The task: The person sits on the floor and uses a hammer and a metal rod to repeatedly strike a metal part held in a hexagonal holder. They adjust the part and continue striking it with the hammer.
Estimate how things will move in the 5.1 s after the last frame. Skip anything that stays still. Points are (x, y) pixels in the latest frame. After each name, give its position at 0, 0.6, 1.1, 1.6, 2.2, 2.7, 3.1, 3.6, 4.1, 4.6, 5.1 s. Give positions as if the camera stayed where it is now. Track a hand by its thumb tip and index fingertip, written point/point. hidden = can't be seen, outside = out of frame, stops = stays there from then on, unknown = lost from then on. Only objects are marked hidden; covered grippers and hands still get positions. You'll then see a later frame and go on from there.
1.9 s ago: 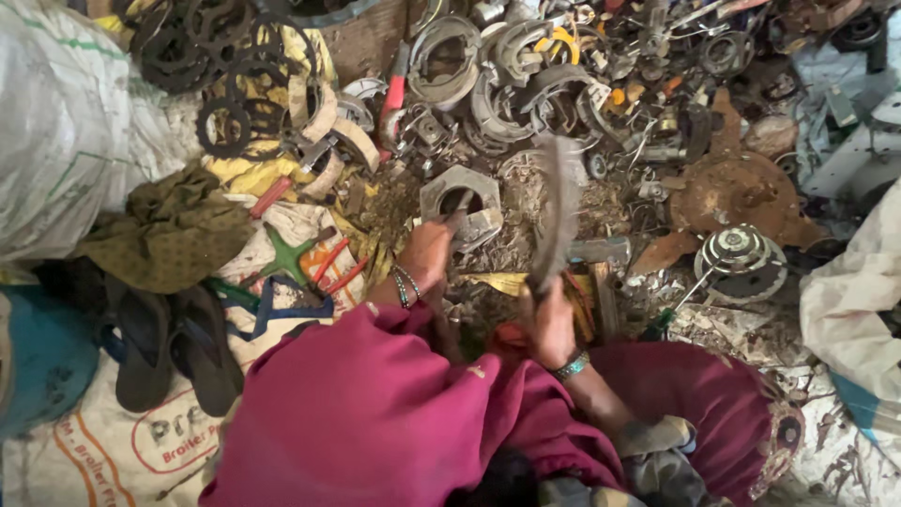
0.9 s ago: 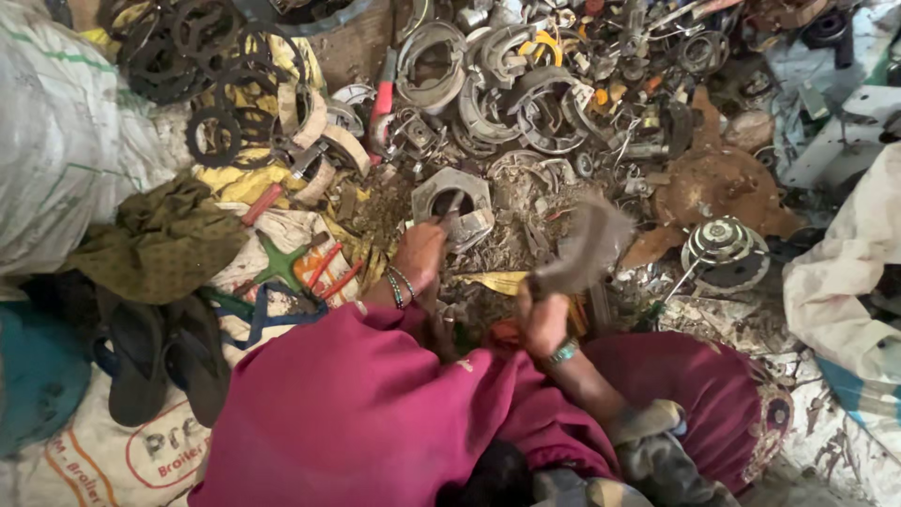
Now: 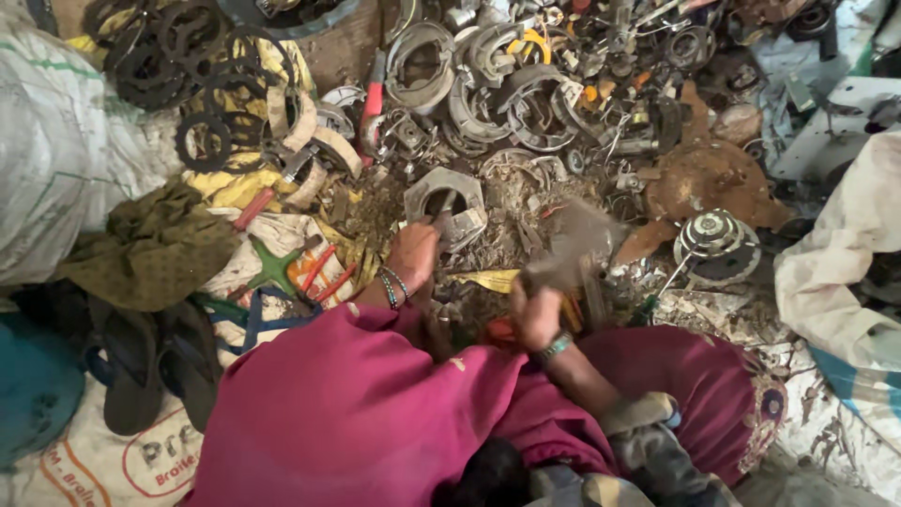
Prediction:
curved metal chopping blade: (572, 246) (502, 219) (498, 214) (511, 201) (539, 227) (522, 260) (575, 207) (529, 242) (493, 211) stops
left hand: (444, 245)/(434, 240) (445, 245)/(435, 238) (446, 243)/(441, 214) (432, 244)/(430, 245) (444, 244)/(447, 219) (440, 249)/(451, 219) (439, 243)/(439, 240) (433, 250)/(435, 243) (436, 248)/(449, 221) (438, 249)/(449, 221) (454, 243)/(445, 213)
right hand: (511, 279)/(523, 278) (503, 275)/(519, 269) (502, 282)/(520, 261) (509, 276)/(524, 272) (514, 288)/(525, 278) (502, 296)/(508, 287) (528, 281)/(536, 269) (508, 289)/(516, 276) (501, 278)/(513, 273) (497, 280)/(512, 275) (495, 285)/(508, 275)

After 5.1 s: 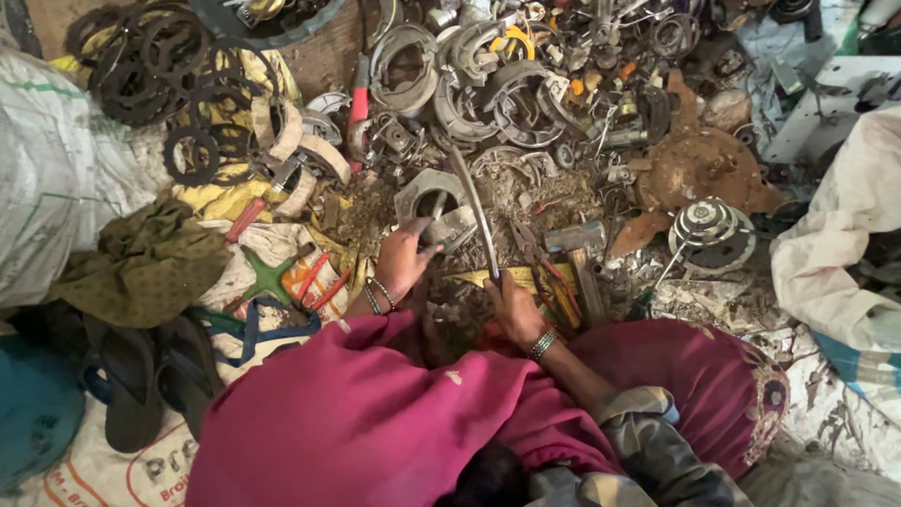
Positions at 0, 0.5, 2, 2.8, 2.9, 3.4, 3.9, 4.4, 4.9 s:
curved metal chopping blade: (476, 208) (484, 200) (551, 219) (542, 173) (588, 207) (547, 211) (478, 200) (475, 213) (489, 218)
left hand: (443, 246)/(432, 217) (450, 232)/(451, 224) (444, 216)/(437, 207) (452, 225)/(442, 218) (458, 227)/(446, 219) (463, 233)/(449, 222) (461, 232)/(451, 225) (449, 226)/(436, 219) (440, 213)/(433, 198)
right hand: (488, 286)/(501, 275) (493, 280)/(502, 279) (518, 292)/(525, 276) (521, 272)/(527, 261) (524, 280)/(524, 267) (513, 279)/(530, 254) (487, 279)/(501, 273) (488, 289)/(500, 282) (495, 283)/(508, 279)

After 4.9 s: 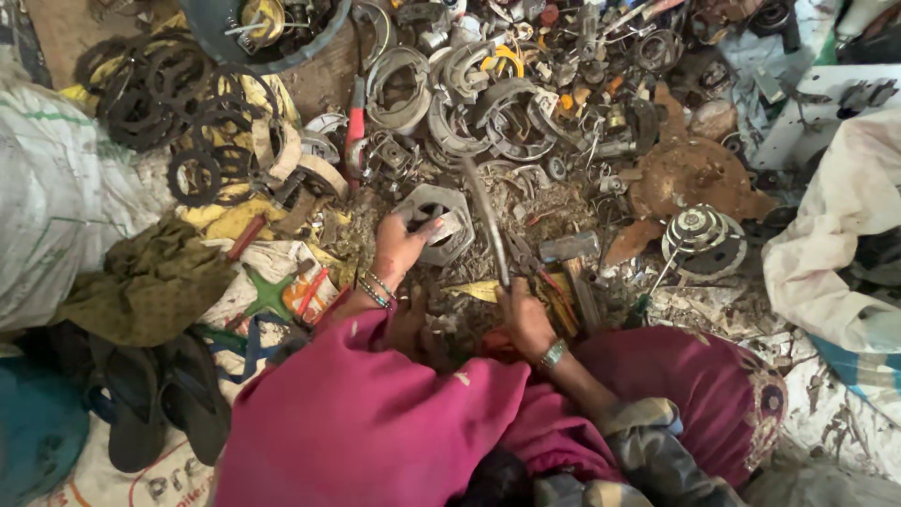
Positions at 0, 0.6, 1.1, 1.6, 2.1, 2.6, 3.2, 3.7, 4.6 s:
curved metal chopping blade: (489, 225) (537, 207) (495, 212) (490, 220) (510, 229) (508, 231) (509, 231) (516, 203) (546, 231)
curved brake shoe with pale lining: (441, 225) (441, 223) (433, 223) (453, 232) (468, 221) (469, 209) (465, 216) stops
left hand: (440, 221)/(433, 207) (438, 222)/(430, 214) (433, 228)/(427, 219) (444, 242)/(442, 231) (481, 250)/(466, 201) (477, 205)/(472, 183) (453, 216)/(453, 210) (455, 219)/(456, 215) (458, 224)/(457, 219)
right hand: (496, 289)/(509, 285) (519, 290)/(526, 278) (504, 287)/(517, 281) (498, 287)/(502, 290) (508, 286)/(516, 292) (505, 291)/(513, 293) (507, 290)/(515, 291) (518, 280)/(530, 278) (523, 294)/(532, 282)

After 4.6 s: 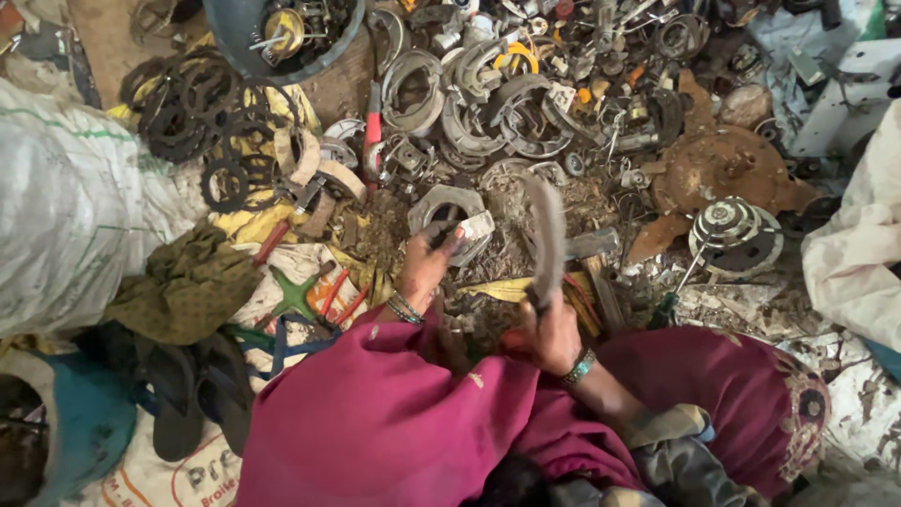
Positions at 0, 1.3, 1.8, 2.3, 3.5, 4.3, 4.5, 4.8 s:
curved metal chopping blade: (548, 239) (531, 231) (559, 243) (515, 228) (551, 220) (524, 188) (534, 236) (516, 207)
right hand: (524, 306)/(533, 293) (524, 303)/(538, 291) (528, 299)/(535, 285) (517, 295)/(535, 287) (534, 296)/(544, 282) (532, 283)/(546, 280) (519, 289)/(536, 277) (524, 296)/(540, 291)

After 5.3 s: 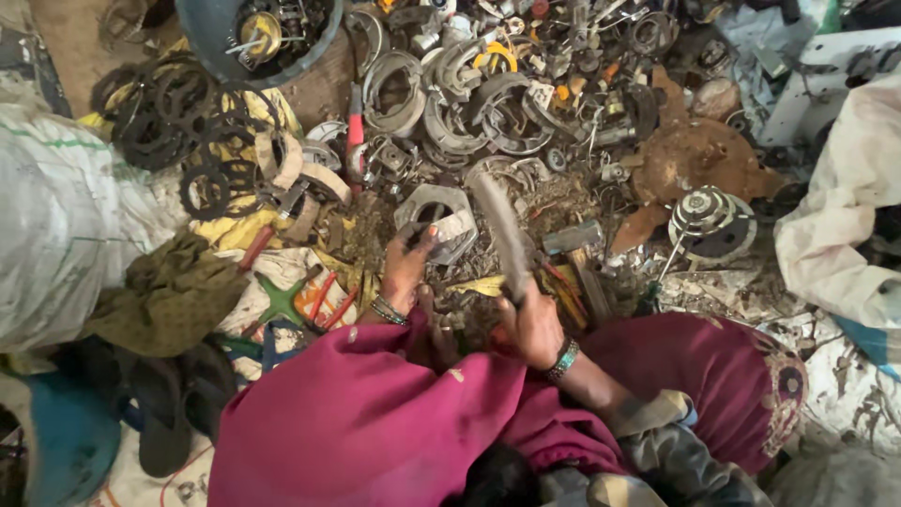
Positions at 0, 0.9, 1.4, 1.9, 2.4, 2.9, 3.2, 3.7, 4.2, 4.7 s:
curved metal chopping blade: (501, 232) (513, 205) (473, 249) (503, 226) (468, 238) (460, 215) (500, 199) (487, 222) (480, 233) (491, 219)
curved brake shoe with pale lining: (446, 227) (441, 224) (443, 228) (445, 224) (441, 229) (441, 232) (438, 232) (441, 241) (290, 204) (291, 211)
left hand: (433, 231)/(434, 227) (426, 230)/(426, 231) (431, 230)/(433, 233) (432, 231)/(431, 231) (436, 230)/(436, 233) (433, 233)/(433, 234) (428, 236)/(425, 240) (437, 242)/(430, 239) (299, 210)/(297, 203) (302, 229)/(293, 216)
right hand: (504, 300)/(517, 285) (512, 288)/(524, 279) (496, 300)/(506, 278) (504, 286)/(520, 277) (494, 289)/(506, 273) (491, 285)/(506, 280) (507, 286)/(522, 280) (503, 289)/(521, 286) (510, 285)/(529, 277) (530, 283)/(534, 277)

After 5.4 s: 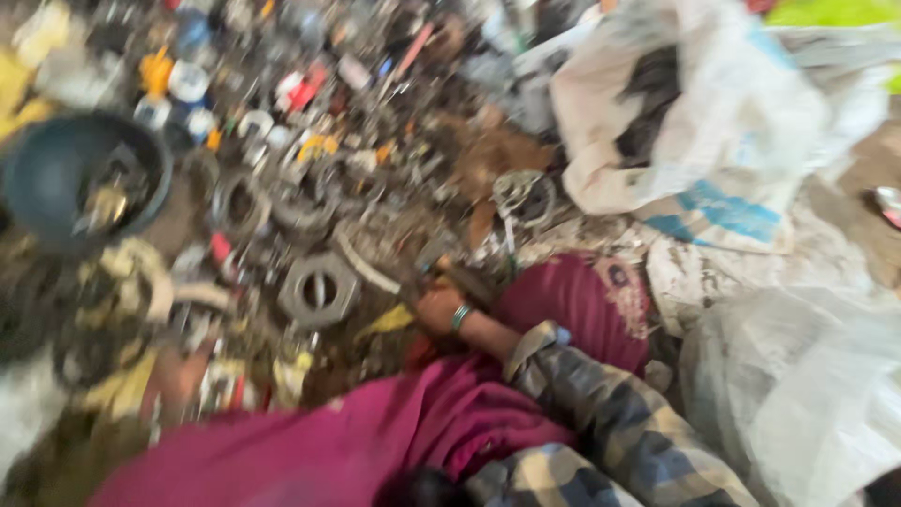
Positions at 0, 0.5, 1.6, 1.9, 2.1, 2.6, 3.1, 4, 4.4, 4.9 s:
curved metal chopping blade: (369, 268) (355, 285) (341, 294) (340, 292) (346, 296) (345, 294) (350, 296) (344, 289) stops
dusty grey brake shoe: (341, 243) (341, 243) (341, 243) (341, 243) (341, 243) (341, 243) (348, 246) (304, 211) (311, 218) (312, 223)
left hand: (220, 325)/(189, 327) (257, 343)/(225, 322) (273, 268)/(276, 261) (319, 250)/(313, 241) (345, 249)/(336, 240) (338, 214)/(333, 206) (346, 254)/(354, 242) (301, 217)/(296, 196) (292, 209)/(278, 205) (325, 233)/(308, 224)
right hand: (420, 308)/(422, 301) (399, 345)/(399, 336) (384, 333)/(381, 327) (384, 331)/(371, 318) stops

